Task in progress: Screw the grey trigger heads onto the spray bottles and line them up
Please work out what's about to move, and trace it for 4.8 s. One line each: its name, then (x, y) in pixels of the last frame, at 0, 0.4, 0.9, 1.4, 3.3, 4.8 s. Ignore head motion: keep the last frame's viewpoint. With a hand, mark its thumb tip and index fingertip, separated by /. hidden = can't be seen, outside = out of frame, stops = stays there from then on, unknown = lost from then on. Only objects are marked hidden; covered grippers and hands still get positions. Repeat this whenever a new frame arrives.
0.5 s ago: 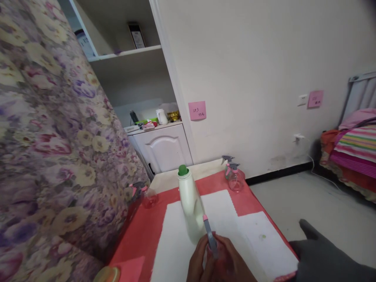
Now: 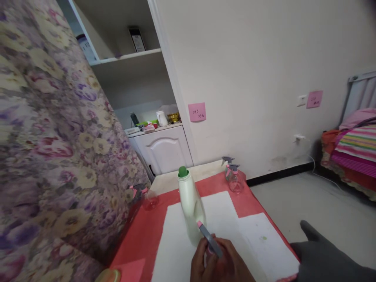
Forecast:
grey trigger head with pink nozzle: (210, 240) (210, 240) (209, 240) (209, 240) (206, 232) (190, 233)
left hand: (214, 252)/(213, 238) (215, 250)/(213, 239) (215, 249)/(214, 241) (216, 247)/(214, 241) (212, 245)/(207, 235) (198, 243)/(196, 229)

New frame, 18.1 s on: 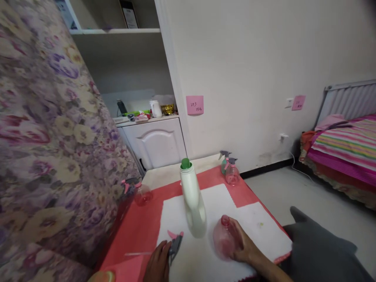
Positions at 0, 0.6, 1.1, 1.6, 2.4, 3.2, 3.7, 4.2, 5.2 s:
grey trigger head with pink nozzle: (175, 247) (174, 247) (170, 242) (177, 247) (204, 231) (217, 215) (218, 214) (219, 216) (220, 217)
clear pink spray bottle: (226, 237) (226, 240) (225, 241) (225, 241) (225, 240) (227, 239) (228, 241) (230, 241) (231, 247)
left hand: (164, 258)/(169, 245) (160, 259)/(170, 243) (162, 262)/(164, 245) (198, 247)/(185, 233) (216, 233)/(205, 221) (223, 223)/(219, 214) (224, 224)/(220, 217) (223, 226)/(220, 221) (224, 234)/(222, 219)
right hand: (229, 257)/(224, 219) (233, 257)/(224, 222) (229, 252)/(224, 221) (228, 251)/(224, 221) (231, 256)/(224, 220) (228, 256)/(224, 220) (229, 255)/(224, 219) (230, 254)/(225, 218) (226, 227)/(220, 222)

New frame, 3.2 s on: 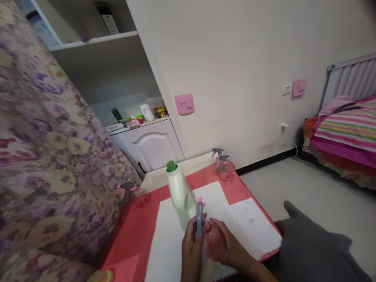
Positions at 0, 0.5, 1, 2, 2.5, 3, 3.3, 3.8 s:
clear pink spray bottle: (214, 240) (214, 242) (215, 242) (212, 249) (212, 249) (210, 250) (211, 250) (211, 246)
left hand: (203, 226)/(202, 217) (206, 226)/(204, 219) (207, 228)/(205, 223) (208, 235)/(207, 220) (209, 235)/(205, 221) (210, 239)/(206, 221) (208, 237)/(205, 220) (205, 220)/(207, 218)
right hand: (214, 256)/(211, 220) (215, 256)/(211, 220) (215, 255)/(211, 220) (209, 229)/(202, 225) (210, 231)/(207, 229) (210, 230)/(207, 230) (208, 231)/(207, 229) (207, 231)/(206, 228)

